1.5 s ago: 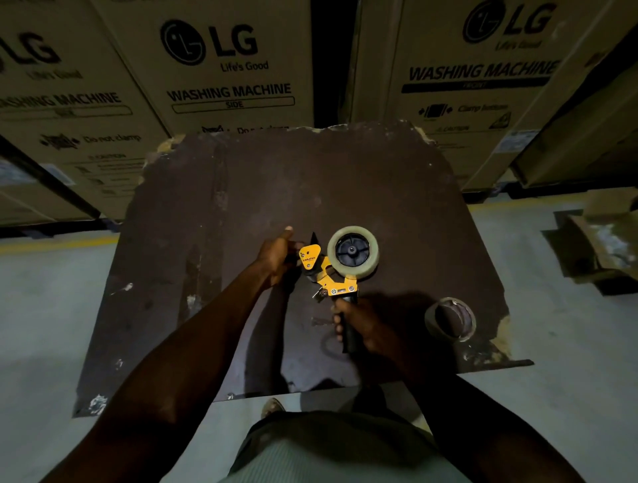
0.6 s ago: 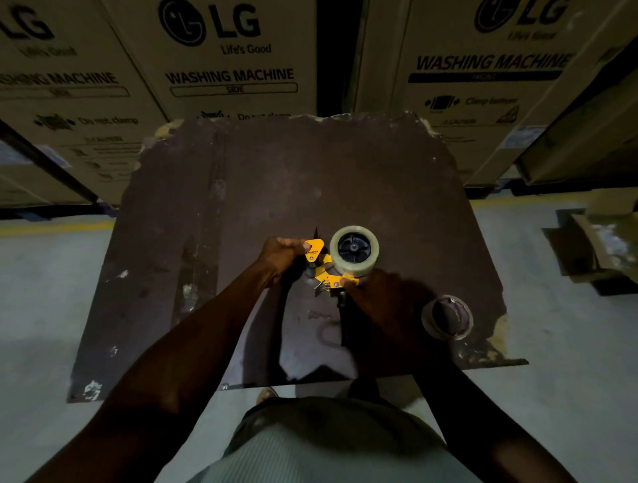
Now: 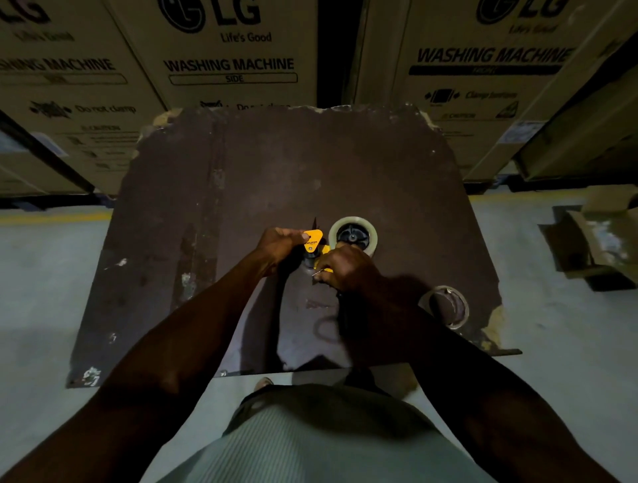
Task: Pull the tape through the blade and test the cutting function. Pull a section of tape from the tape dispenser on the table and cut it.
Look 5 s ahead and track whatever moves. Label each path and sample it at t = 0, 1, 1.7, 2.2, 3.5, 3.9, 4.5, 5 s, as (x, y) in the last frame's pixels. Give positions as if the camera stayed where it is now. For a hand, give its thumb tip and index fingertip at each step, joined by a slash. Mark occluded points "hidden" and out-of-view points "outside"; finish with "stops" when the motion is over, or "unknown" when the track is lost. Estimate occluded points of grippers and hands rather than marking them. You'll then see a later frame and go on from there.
yellow and black tape dispenser with clear tape roll: (337, 249) (338, 257) (346, 262) (346, 267) (331, 283) (336, 294) (337, 304) (358, 357)
left hand: (307, 237)/(307, 239) (287, 226)/(284, 248) (314, 234)/(316, 244) (314, 247)/(319, 255) (315, 244)/(296, 243) (311, 256)/(319, 241) (300, 290)/(308, 271) (328, 378)/(340, 313)
right hand: (315, 276)/(320, 274) (330, 285)/(334, 296) (343, 295)/(339, 304) (338, 298)/(342, 313) (323, 324)/(333, 332) (319, 335)/(330, 342) (337, 350)/(340, 344) (357, 409)/(358, 405)

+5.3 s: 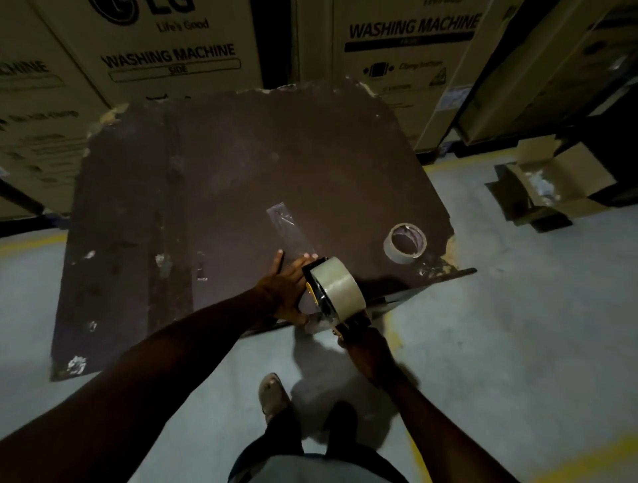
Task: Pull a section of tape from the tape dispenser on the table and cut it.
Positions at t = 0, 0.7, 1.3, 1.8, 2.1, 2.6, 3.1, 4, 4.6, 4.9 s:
yellow and black tape dispenser with clear tape roll: (336, 299) (360, 340) (370, 345) (382, 348) (387, 320) (340, 233) (330, 156) (305, 142) stops
left hand: (308, 321)/(315, 268) (312, 324)/(326, 298) (313, 315)/(337, 288) (321, 317)/(338, 288) (330, 321)/(338, 287) (305, 261)/(301, 235) (290, 175)/(284, 162) (249, 140)/(253, 141) (249, 127)/(254, 134) (249, 129)/(254, 137)
right hand: (342, 338)/(343, 338) (363, 383)/(369, 386) (367, 388)/(371, 395) (375, 393)/(389, 409) (376, 370)/(395, 389) (332, 278)/(338, 284) (332, 200)/(337, 207) (325, 184)/(331, 185) (325, 183)/(330, 182) (326, 186)/(334, 187)

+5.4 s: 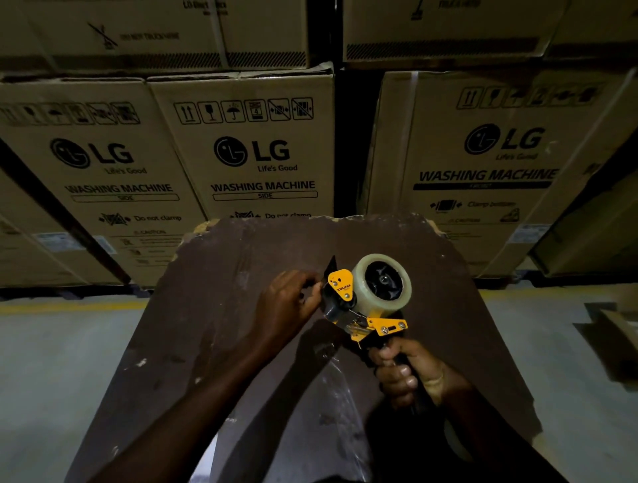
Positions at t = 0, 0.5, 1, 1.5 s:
left hand: (319, 286)/(318, 283) (320, 288)/(324, 276) (314, 288)/(319, 272) (306, 289)/(311, 279)
right hand: (378, 357)/(386, 359) (371, 350)/(378, 354) (367, 346)/(376, 349) (360, 347)/(369, 347)

